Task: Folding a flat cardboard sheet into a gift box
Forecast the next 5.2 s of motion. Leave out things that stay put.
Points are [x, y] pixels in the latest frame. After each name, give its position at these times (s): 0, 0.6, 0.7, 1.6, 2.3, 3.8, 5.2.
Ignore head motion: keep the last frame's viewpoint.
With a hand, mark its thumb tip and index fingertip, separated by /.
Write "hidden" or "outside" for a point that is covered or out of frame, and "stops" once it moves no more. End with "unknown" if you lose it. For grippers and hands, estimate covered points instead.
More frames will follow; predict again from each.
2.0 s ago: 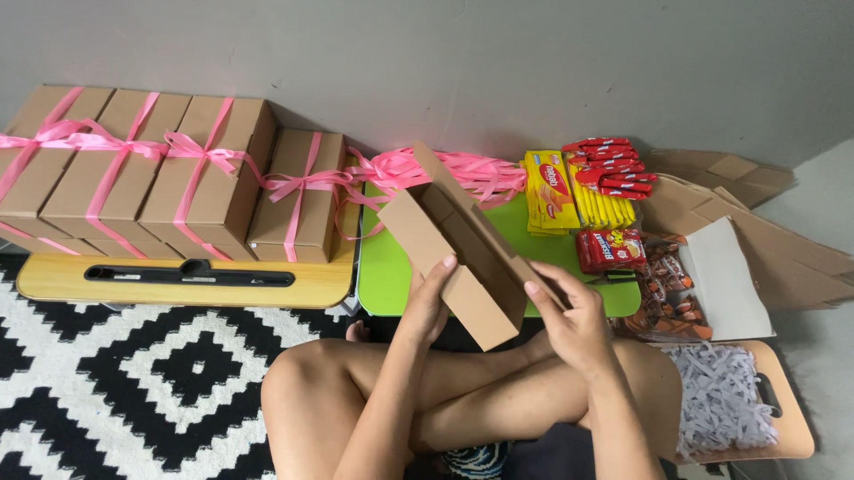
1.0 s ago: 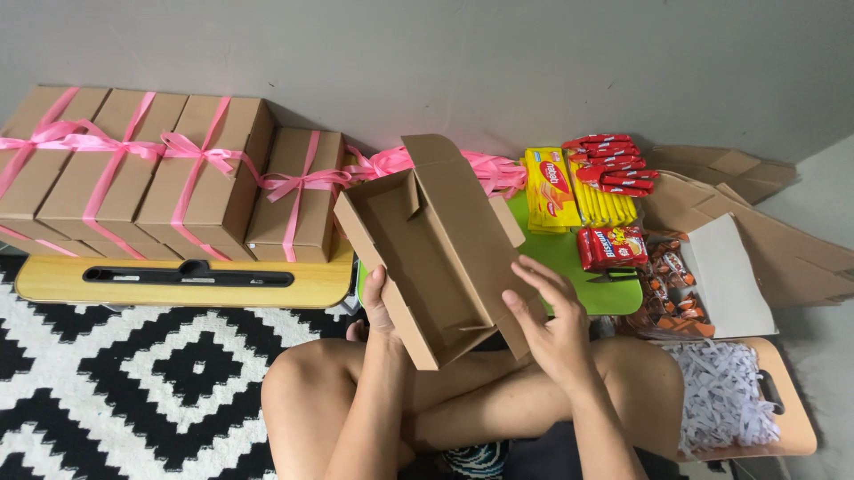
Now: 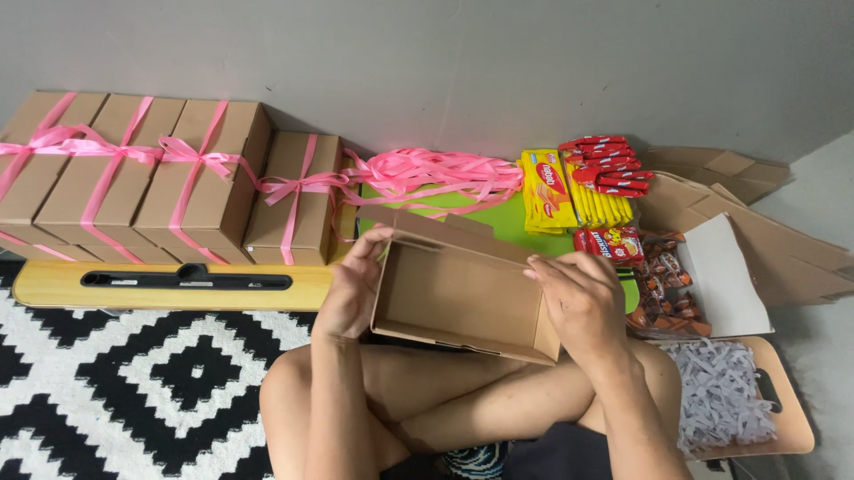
open brown cardboard gift box: [463, 287] [458, 289] [460, 291] [460, 287] [460, 290] [454, 259] [451, 280]
left hand: [326, 271]/[388, 233] [411, 264]/[403, 251] [410, 261]/[407, 257] [414, 254]/[417, 251] [412, 259]/[404, 256] [401, 233]/[372, 199] [395, 255]/[391, 249]
right hand: [532, 270]/[525, 265] [509, 263]/[503, 261] [508, 265]/[503, 264] [503, 261]/[501, 257] [520, 269]/[555, 253] [517, 240]/[517, 224] [501, 255]/[508, 248]

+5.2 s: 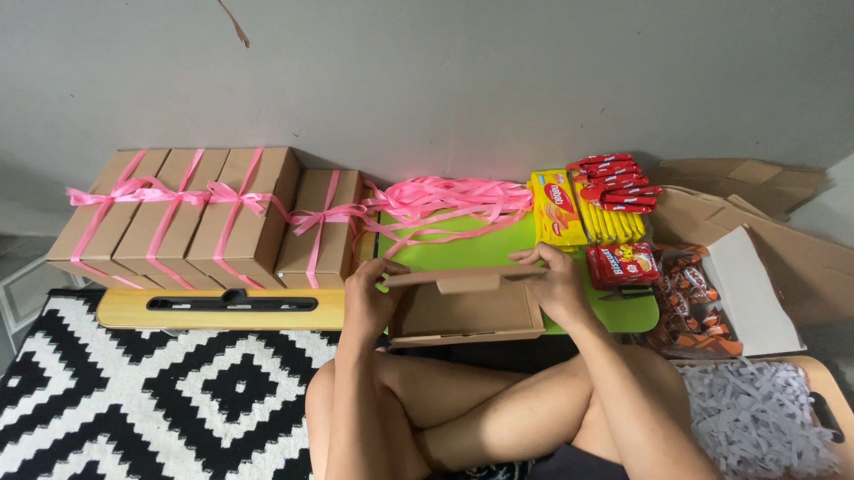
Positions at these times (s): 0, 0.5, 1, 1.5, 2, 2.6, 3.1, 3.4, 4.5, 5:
open brown cardboard gift box: [466, 301] [469, 301] [474, 296] [473, 295] [472, 282] [468, 287] [471, 283] [474, 289] [481, 290] [484, 290]
left hand: [411, 279]/[407, 274] [412, 282]/[413, 273] [415, 280]/[416, 267] [411, 278]/[411, 261] [407, 277]/[398, 256] [402, 269]/[399, 260] [408, 266]/[400, 255] [411, 270]/[401, 253] [445, 334]/[406, 246] [446, 330]/[411, 253]
right hand: [516, 277]/[521, 270] [523, 284]/[514, 269] [525, 270]/[516, 262] [525, 275]/[518, 256] [526, 265]/[540, 259] [526, 292]/[540, 264] [531, 284]/[543, 257] [535, 289]/[547, 254] [526, 331]/[549, 275] [517, 328]/[543, 262]

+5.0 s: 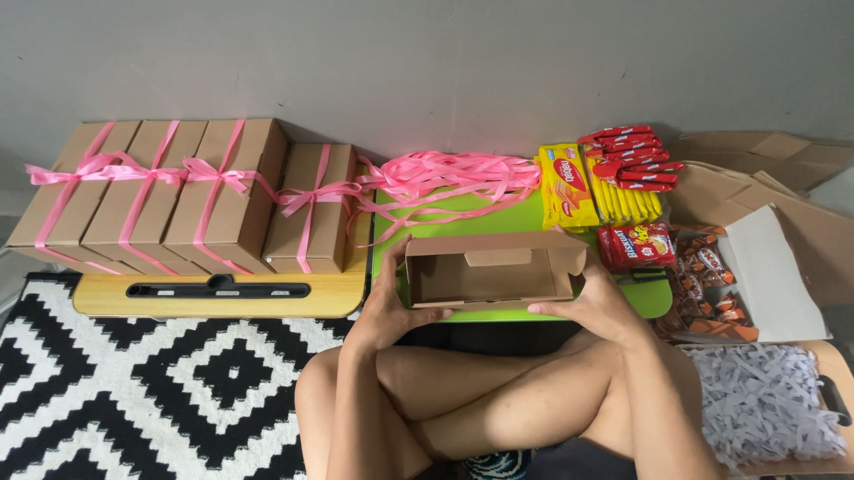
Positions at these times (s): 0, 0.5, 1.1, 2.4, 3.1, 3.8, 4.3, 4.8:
open brown cardboard gift box: [490, 272] [488, 272] [504, 268] [521, 266] [513, 258] [517, 256] [524, 258] [527, 257]
left hand: [450, 315]/[411, 234] [452, 319]/[408, 232] [460, 317]/[422, 229] [490, 313]/[445, 224] [483, 308]/[445, 231] [480, 309]/[435, 216] [475, 306]/[440, 219] [475, 309]/[441, 223]
right hand: [525, 312]/[553, 241] [523, 318]/[550, 258] [533, 311]/[581, 256] [564, 291]/[626, 264] [629, 292]/[631, 294] [595, 275]/[617, 314] [599, 279]/[599, 320] [609, 276]/[599, 319]

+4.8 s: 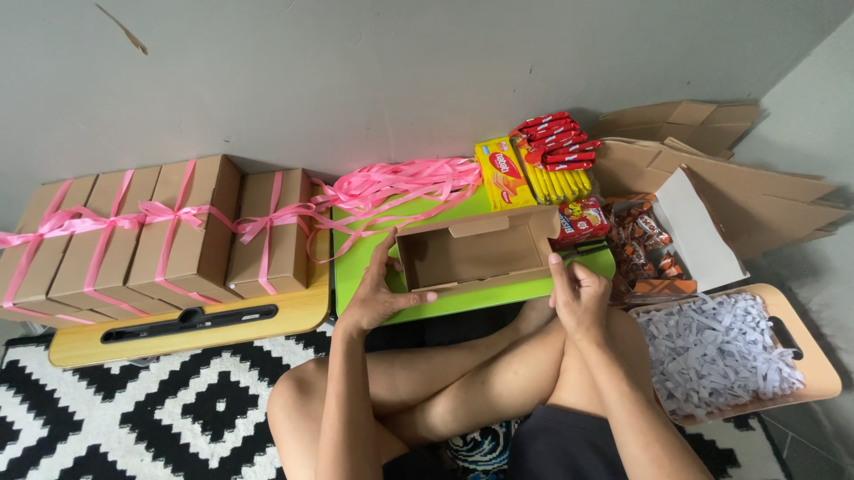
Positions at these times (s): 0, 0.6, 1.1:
left hand: [436, 306]/[396, 231] [434, 305]/[395, 233] [417, 293]/[387, 231]
right hand: [554, 256]/[553, 298] [557, 255]/[562, 297] [573, 265]/[583, 272]

